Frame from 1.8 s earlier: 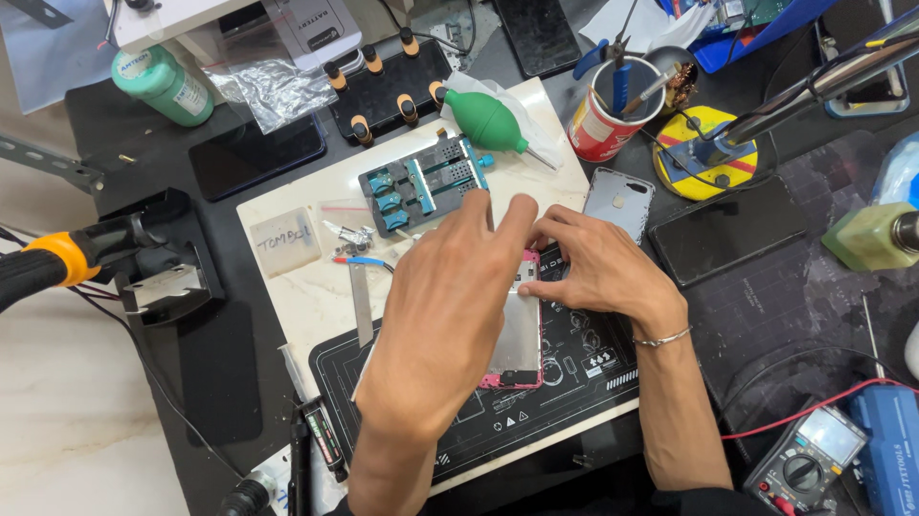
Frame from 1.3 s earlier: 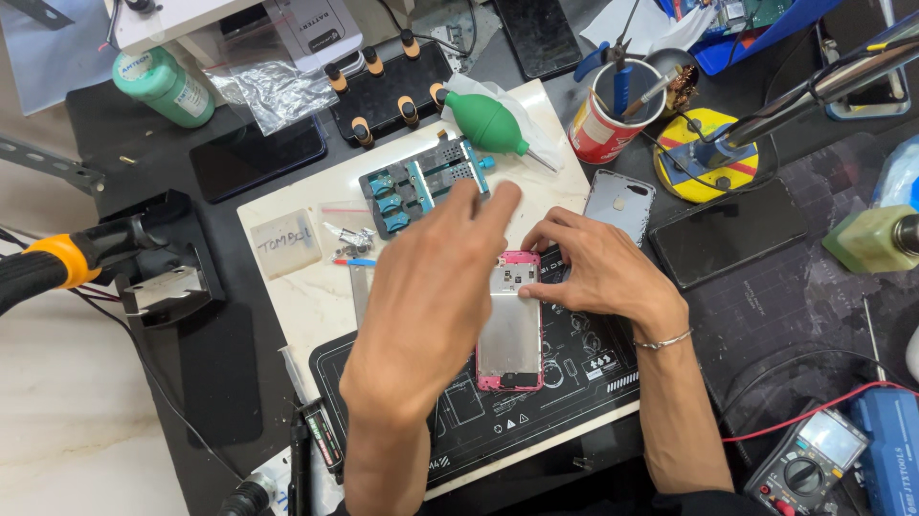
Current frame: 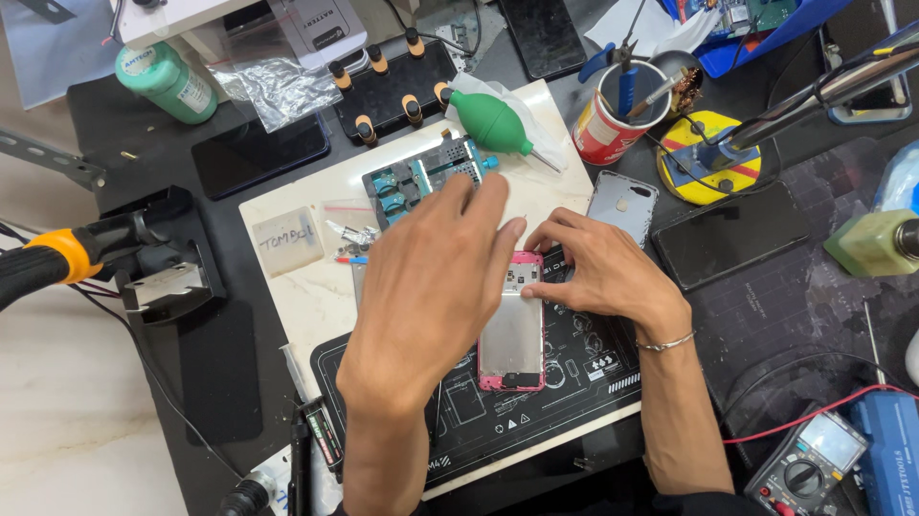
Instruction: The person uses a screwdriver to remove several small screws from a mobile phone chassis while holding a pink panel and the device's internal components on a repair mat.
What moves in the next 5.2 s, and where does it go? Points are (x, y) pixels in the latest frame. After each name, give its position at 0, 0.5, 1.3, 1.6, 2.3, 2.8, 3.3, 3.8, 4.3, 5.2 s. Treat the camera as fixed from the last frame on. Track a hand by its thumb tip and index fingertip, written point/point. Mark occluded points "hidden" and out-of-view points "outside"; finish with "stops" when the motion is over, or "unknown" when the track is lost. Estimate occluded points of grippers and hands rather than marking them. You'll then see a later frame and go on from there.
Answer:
left hand: (518, 223)/(491, 213) (488, 249)/(493, 219) (506, 234)/(497, 216) (481, 247)/(481, 221) (466, 266)/(482, 236) (475, 250)/(476, 225) (483, 259)/(484, 233) (480, 256)/(488, 225) (509, 232)/(485, 213) (496, 225)/(486, 216)

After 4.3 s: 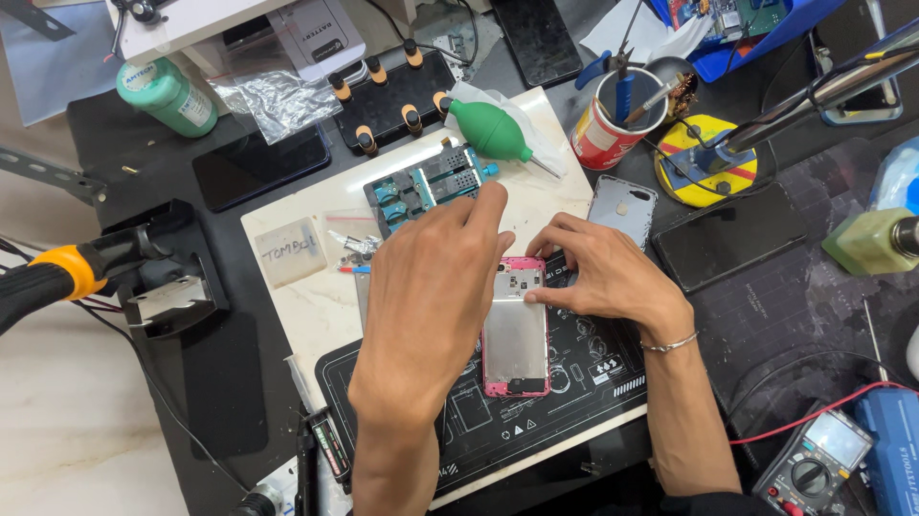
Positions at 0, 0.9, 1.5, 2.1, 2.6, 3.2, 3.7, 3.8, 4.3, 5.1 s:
left hand: (509, 238)/(486, 219) (496, 231)/(486, 222) (489, 232)/(487, 213) (490, 228)/(486, 211) (490, 225)/(487, 205) (477, 241)/(466, 222) (477, 247)/(473, 220) (478, 246)/(475, 221) (474, 274)/(499, 234) (493, 255)/(493, 237)
right hand: (530, 303)/(538, 255) (527, 287)/(538, 250) (523, 272)/(515, 222) (522, 270)/(518, 223) (521, 270)/(512, 230) (522, 266)/(517, 227) (522, 275)/(519, 241) stops

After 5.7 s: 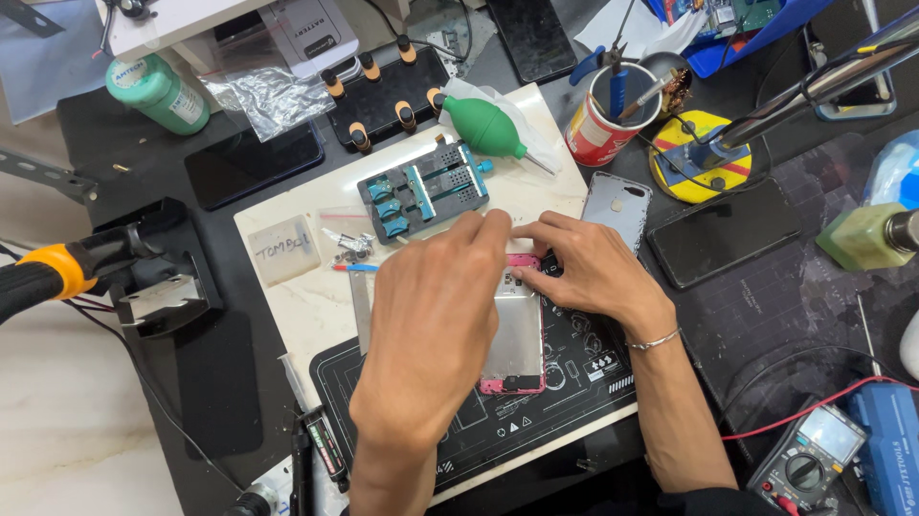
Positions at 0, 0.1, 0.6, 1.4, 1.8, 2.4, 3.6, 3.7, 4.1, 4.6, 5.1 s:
left hand: (473, 281)/(491, 247) (481, 266)/(483, 249) (471, 285)/(493, 241) (467, 283)/(491, 235) (477, 283)/(501, 235) (477, 275)/(483, 239) (486, 253)/(461, 266) (480, 265)/(462, 255) (485, 267)/(453, 271) (477, 277)/(457, 286) (464, 280)/(480, 251)

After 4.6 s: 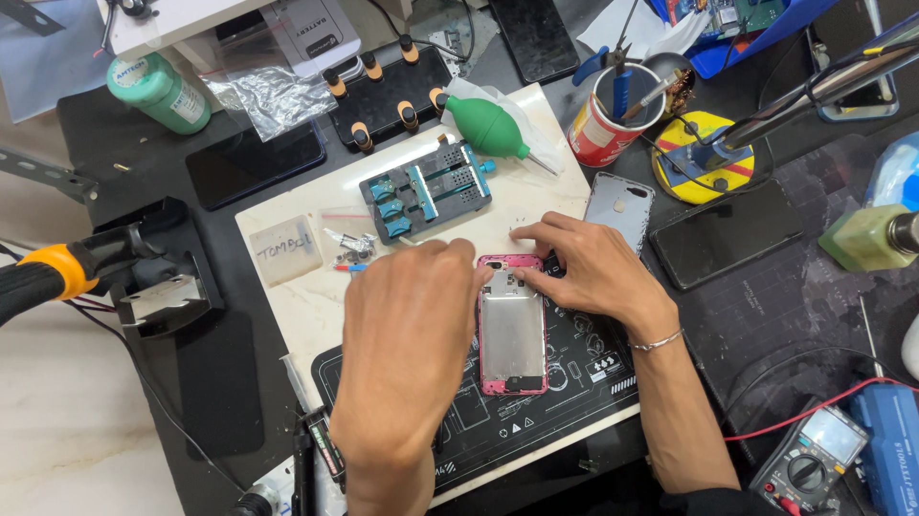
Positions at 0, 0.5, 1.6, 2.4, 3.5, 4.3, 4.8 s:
left hand: (479, 279)/(459, 287) (465, 282)/(481, 253) (484, 265)/(478, 235) (481, 277)/(480, 242) (479, 275)/(483, 223) (490, 257)/(472, 221) (442, 262)/(474, 208)

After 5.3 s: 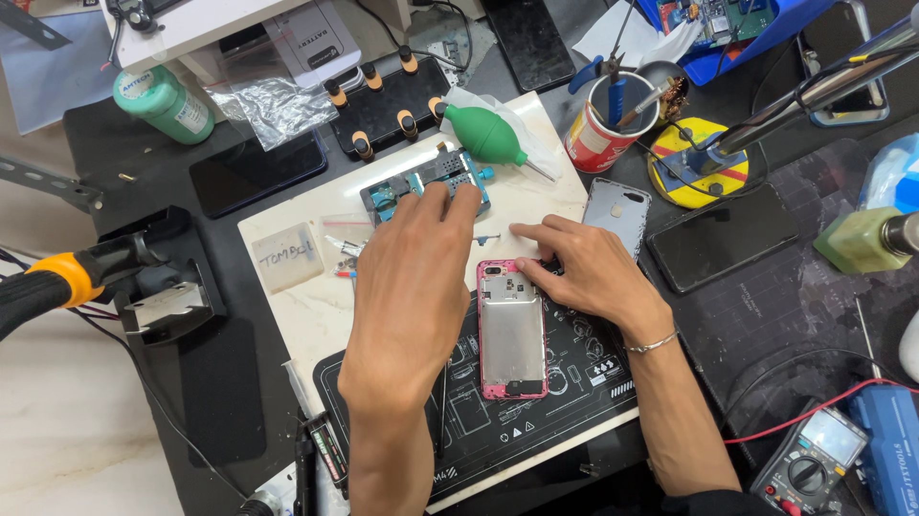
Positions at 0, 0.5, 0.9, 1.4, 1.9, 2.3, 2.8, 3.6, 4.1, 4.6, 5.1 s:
left hand: (440, 262)/(468, 209) (441, 256)/(468, 208) (437, 259)/(464, 208) (438, 254)/(463, 207) (439, 244)/(447, 213) (469, 250)/(463, 214) (524, 263)/(517, 251) (532, 263)/(524, 253) (540, 263)/(530, 254) (538, 265)/(512, 264) (524, 270)/(514, 258)
right hand: (521, 267)/(512, 229) (517, 271)/(503, 237) (517, 269)/(504, 237) (516, 269)/(501, 235) (514, 269)/(504, 232) (526, 257)/(526, 240) (527, 270)/(536, 249) (532, 270)/(543, 249) (534, 271)/(538, 246) (531, 272)/(540, 254) (528, 274)/(540, 254)

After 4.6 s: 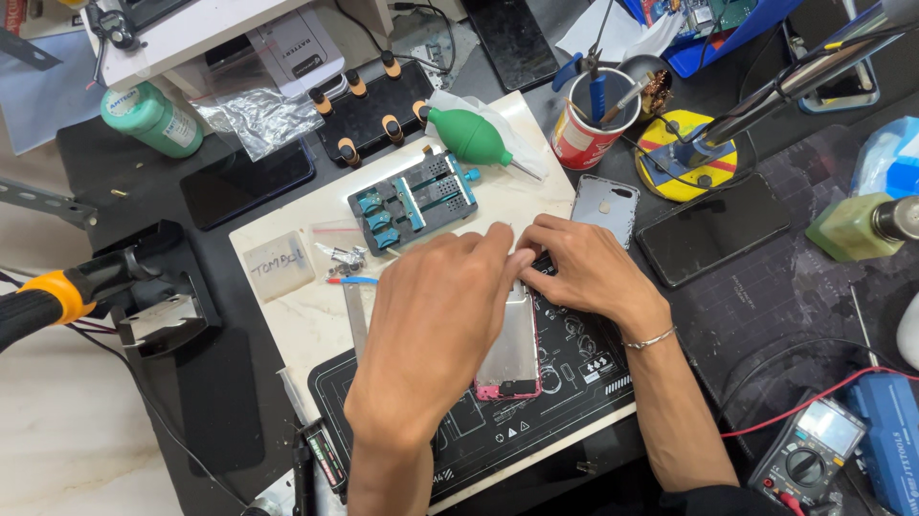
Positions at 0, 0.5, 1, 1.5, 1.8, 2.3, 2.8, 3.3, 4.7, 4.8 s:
left hand: (522, 260)/(496, 260) (509, 266)/(498, 254) (516, 280)/(512, 267) (522, 283)/(518, 254) (514, 297)/(529, 259) (525, 284)/(521, 257) (511, 283)/(521, 254) (497, 289)/(519, 247) (512, 293)/(529, 261) (509, 279)/(519, 257)

